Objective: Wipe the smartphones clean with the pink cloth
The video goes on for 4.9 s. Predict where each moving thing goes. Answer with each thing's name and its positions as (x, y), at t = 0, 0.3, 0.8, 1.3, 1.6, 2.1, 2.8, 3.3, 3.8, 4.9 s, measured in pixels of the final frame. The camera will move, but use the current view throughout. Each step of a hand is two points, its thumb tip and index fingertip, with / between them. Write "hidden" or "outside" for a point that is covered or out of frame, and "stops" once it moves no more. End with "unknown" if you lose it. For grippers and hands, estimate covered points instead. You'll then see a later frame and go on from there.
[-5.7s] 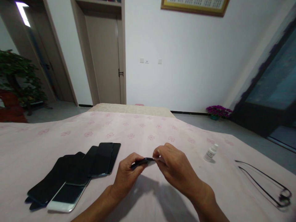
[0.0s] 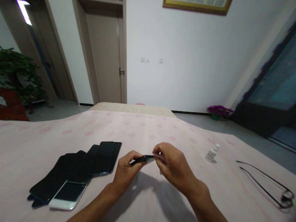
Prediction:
dark smartphone with a white sticker on its back: (143, 158) (143, 159) (143, 159) (143, 160) (143, 160) (144, 160) (144, 160) (137, 175) (135, 180) (139, 166)
small pink cloth: (160, 158) (160, 158) (161, 159) (162, 160) (162, 160) (162, 160) (164, 161) (157, 164) (145, 164) (148, 154)
left hand: (145, 161)/(144, 162) (145, 161)/(144, 161) (145, 161)/(144, 162) (145, 162)/(144, 162) (145, 162)/(144, 163) (145, 162)/(145, 162) (145, 162)/(144, 163) (146, 159)/(148, 157) (140, 162)/(143, 154) (130, 185)/(138, 165)
right hand: (161, 156)/(156, 157) (159, 156)/(156, 158) (159, 156)/(156, 158) (159, 157)/(156, 158) (159, 157)/(156, 159) (160, 157)/(157, 159) (162, 157)/(159, 157) (155, 149)/(153, 149) (148, 165)/(144, 160) (150, 153)/(146, 154)

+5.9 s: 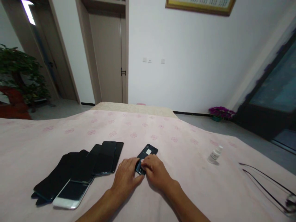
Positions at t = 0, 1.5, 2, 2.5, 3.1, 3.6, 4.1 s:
small pink cloth: (142, 162) (141, 163) (143, 167) (142, 158) (147, 155) (143, 169) (141, 170)
left hand: (140, 173)/(141, 160) (135, 165)/(138, 159) (137, 172)/(144, 163) (139, 160)/(136, 163) (138, 159)/(139, 164) (140, 174)/(138, 162) (141, 176)/(139, 163)
right hand: (145, 165)/(141, 166) (145, 161)/(142, 155) (145, 167)/(146, 167) (145, 157)/(146, 159) (147, 157)/(145, 157) (144, 168)/(141, 170) (143, 170)/(139, 172)

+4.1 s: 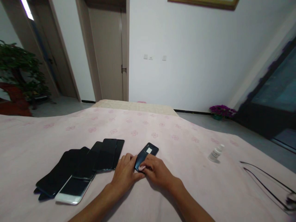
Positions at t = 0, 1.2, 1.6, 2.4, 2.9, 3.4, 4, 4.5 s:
small pink cloth: (142, 167) (145, 162) (147, 161) (144, 161) (147, 158) (152, 153) (155, 151) (156, 149)
left hand: (142, 174)/(141, 161) (142, 174)/(141, 158) (143, 173)/(141, 160) (140, 165)/(141, 162) stops
right hand: (144, 167)/(140, 170) (148, 164)/(144, 165) (149, 162)/(145, 164) (148, 160)/(142, 159) (150, 159)/(145, 156) (154, 155)/(149, 152) (157, 153)/(153, 149) (158, 151)/(153, 148)

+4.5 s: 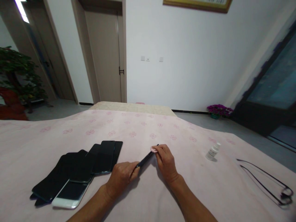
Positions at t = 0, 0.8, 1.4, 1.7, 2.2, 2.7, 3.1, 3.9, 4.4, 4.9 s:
dark smartphone with a white sticker on its back: (146, 158) (147, 158) (142, 156) (141, 154) (141, 153) (139, 151) (139, 151) (143, 157) (145, 161) (148, 165)
small pink cloth: (154, 150) (161, 146) (158, 149) (158, 149) (151, 153) (140, 162) (149, 151) (149, 152) (156, 148) (157, 150)
left hand: (138, 167)/(140, 165) (137, 166)/(140, 165) (132, 157)/(134, 153) (132, 156)/(133, 149) (135, 162)/(136, 153) (132, 160)/(133, 153) (135, 160)/(135, 156) (138, 170)/(140, 164) (138, 174)/(144, 168) (148, 179)/(149, 175)
right hand: (156, 152)/(151, 148) (161, 145)/(158, 144) (158, 149)/(156, 150) (157, 149)/(155, 150) (151, 152)/(149, 152) (142, 163)/(138, 162) (148, 152)/(146, 152) (151, 154)/(147, 152) (157, 148)/(154, 147) (156, 150)/(154, 149)

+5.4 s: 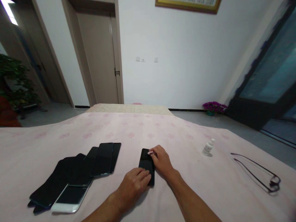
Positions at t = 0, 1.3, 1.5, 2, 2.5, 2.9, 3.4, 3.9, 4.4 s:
small pink cloth: (151, 152) (144, 160) (148, 153) (145, 157) (147, 155) (144, 152) (142, 158) (142, 157) (143, 153)
left hand: (151, 183)/(152, 178) (150, 187)/(152, 181) (149, 186)/(152, 182) (149, 185)/(152, 181) (147, 184)/(152, 177) (145, 185)/(151, 175) (141, 186)/(150, 177) (143, 185)/(150, 177) (143, 185)/(150, 178)
right hand: (152, 153)/(149, 154) (147, 159)/(143, 160) (149, 154)/(146, 155) (148, 157)/(145, 157) (149, 155)/(146, 156) (147, 152)/(144, 152) (145, 157)/(143, 158) (145, 156)/(141, 156) (146, 153)/(142, 153)

